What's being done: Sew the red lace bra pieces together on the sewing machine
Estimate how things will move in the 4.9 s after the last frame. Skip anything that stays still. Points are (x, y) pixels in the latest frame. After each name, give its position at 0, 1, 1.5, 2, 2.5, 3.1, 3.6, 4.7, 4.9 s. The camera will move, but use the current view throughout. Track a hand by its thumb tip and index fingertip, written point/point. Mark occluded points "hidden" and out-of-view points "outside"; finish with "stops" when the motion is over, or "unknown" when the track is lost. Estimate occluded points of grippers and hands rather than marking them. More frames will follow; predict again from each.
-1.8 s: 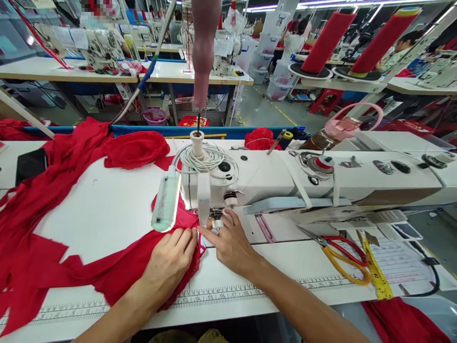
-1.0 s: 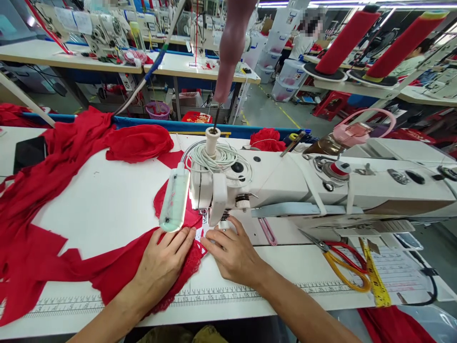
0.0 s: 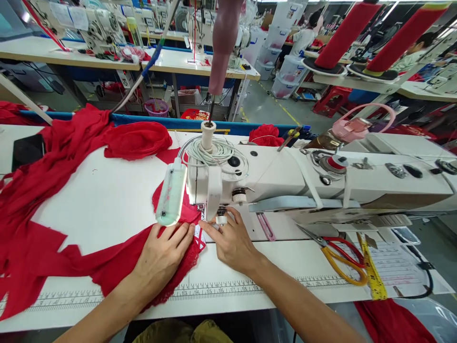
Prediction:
left hand: (181, 239)/(193, 227) (192, 224)/(189, 228) (191, 220)/(189, 226) (193, 222)/(190, 227) (190, 223)/(194, 226) (189, 224)/(192, 229) (186, 226)/(192, 229) (193, 224)/(193, 225) (192, 220)/(191, 226)
right hand: (219, 233)/(199, 220) (221, 230)/(198, 221) (224, 232)/(203, 228) (214, 236)/(201, 233) (208, 233)/(201, 234) (209, 231)/(201, 232) (208, 232)/(201, 234) (204, 239)/(199, 236) (205, 237)/(199, 236)

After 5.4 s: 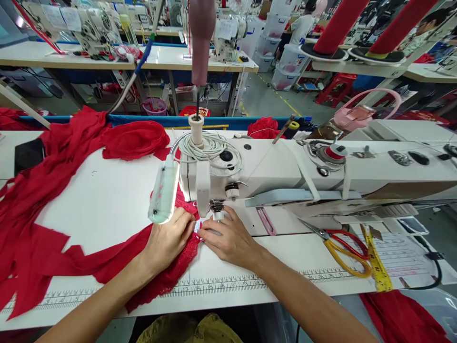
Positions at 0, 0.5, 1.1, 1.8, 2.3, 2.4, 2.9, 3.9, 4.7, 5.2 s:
red lace bra piece: (146, 244) (147, 244) (147, 243) (144, 245) (138, 249) (137, 249) (139, 248) (140, 244) (159, 253) (159, 254)
left hand: (192, 219)/(191, 223) (192, 219)/(191, 224) (193, 219)/(191, 225) (185, 227)/(195, 221) (172, 243)/(187, 234) (173, 242)/(186, 233) (172, 238)/(186, 233) (189, 233)/(193, 221) (174, 212)/(177, 213) (177, 217)/(189, 214)
right hand: (205, 233)/(199, 233) (205, 233)/(200, 234) (205, 234)/(200, 234) (211, 228)/(198, 222) (218, 227)/(196, 219) (218, 227)/(196, 219) (219, 228)/(196, 220) (219, 228)/(196, 218) (221, 229)/(198, 221) (221, 229)/(199, 222)

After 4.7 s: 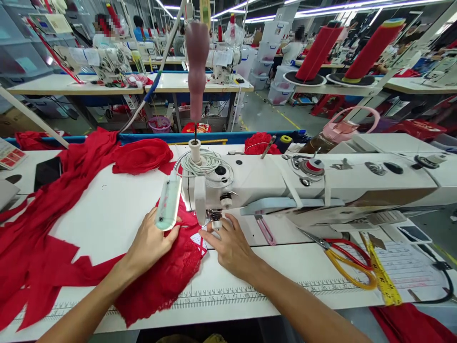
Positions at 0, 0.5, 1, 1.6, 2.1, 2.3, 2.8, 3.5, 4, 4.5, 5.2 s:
red lace bra piece: (163, 262) (163, 264) (153, 255) (153, 258) (149, 256) (150, 256) (151, 253) (149, 253) (149, 252) (147, 254) (151, 248)
left hand: (178, 222)/(181, 223) (181, 227)/(192, 224) (188, 233)/(195, 234) (189, 227)/(193, 226) (188, 235)/(196, 232) (190, 235)/(197, 233) (191, 236)/(199, 233) (190, 237)/(197, 232) (187, 238)/(198, 231) (189, 245)/(199, 233) (188, 238)/(198, 225)
right hand: (223, 239)/(200, 232) (222, 239)/(201, 232) (223, 240)/(200, 232) (223, 240)/(201, 231) (220, 239)/(201, 231) (221, 238)/(203, 234) (227, 235)/(211, 234) (227, 238)/(213, 236) (224, 239)/(205, 235) (216, 234)/(199, 228) (212, 228)/(200, 224)

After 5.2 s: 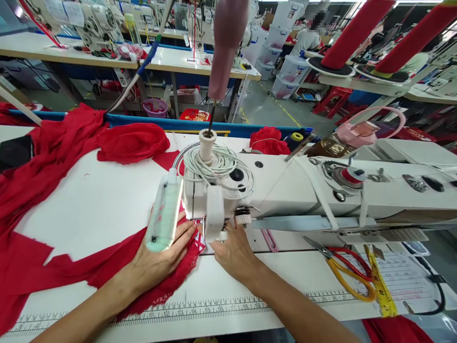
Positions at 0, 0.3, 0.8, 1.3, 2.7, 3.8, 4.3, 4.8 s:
red lace bra piece: (139, 253) (140, 248) (139, 244) (135, 248) (138, 233) (135, 231) stops
left hand: (183, 242)/(195, 227) (183, 240)/(191, 227) (180, 235)/(189, 228) (188, 236)/(198, 230) (184, 239)/(198, 234) (186, 251)/(194, 243) (187, 249)/(194, 239) (185, 248)/(195, 238)
right hand: (210, 232)/(197, 226) (213, 232)/(206, 236) (217, 242)/(210, 245) (202, 244)/(198, 238) (207, 240)/(199, 239) (213, 238)/(192, 226) (215, 234)/(194, 223) (212, 238)/(194, 231)

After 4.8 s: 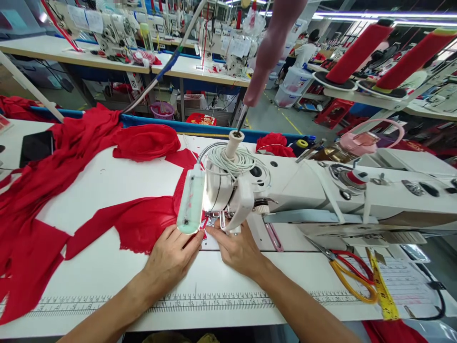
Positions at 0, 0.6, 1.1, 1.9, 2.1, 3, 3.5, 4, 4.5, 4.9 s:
left hand: (197, 242)/(205, 233) (196, 242)/(204, 234) (195, 242)/(203, 235) (196, 242)/(203, 235) (196, 241)/(204, 235) (195, 226)/(201, 229) (193, 231)/(205, 229) (190, 237)/(206, 231) (193, 236)/(207, 230) (188, 233)/(206, 227)
right hand: (221, 234)/(204, 227) (223, 234)/(206, 226) (225, 237)/(203, 223) (225, 236)/(205, 225) (226, 236)/(204, 224) (226, 238)/(203, 228) (227, 239)/(205, 224) (228, 236)/(207, 224) (231, 237)/(221, 240) (232, 237)/(224, 241)

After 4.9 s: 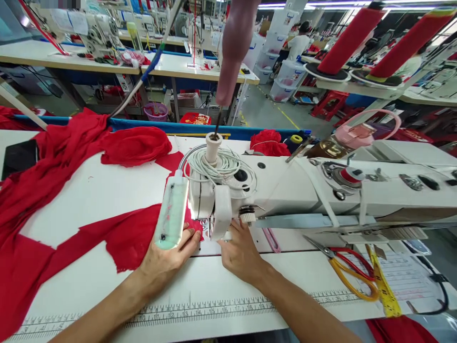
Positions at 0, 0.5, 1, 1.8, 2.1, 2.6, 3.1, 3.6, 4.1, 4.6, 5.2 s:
left hand: (181, 240)/(199, 233) (185, 234)/(192, 232) (192, 258)/(196, 244) (186, 259)/(193, 244) (185, 259)/(193, 245) (184, 260)/(193, 248) (184, 261)/(193, 248) (185, 260)/(193, 247) (185, 260)/(193, 247) (185, 260)/(192, 247) (190, 237)/(193, 242)
right hand: (227, 241)/(219, 246) (222, 243)/(200, 240) (220, 245)/(200, 243) (203, 231)/(198, 234) (203, 231)/(199, 231) (202, 233)/(199, 233) (200, 232)/(200, 234) (198, 233)/(201, 232) (198, 236)/(199, 235) (198, 235)/(199, 238) (205, 245)/(197, 247)

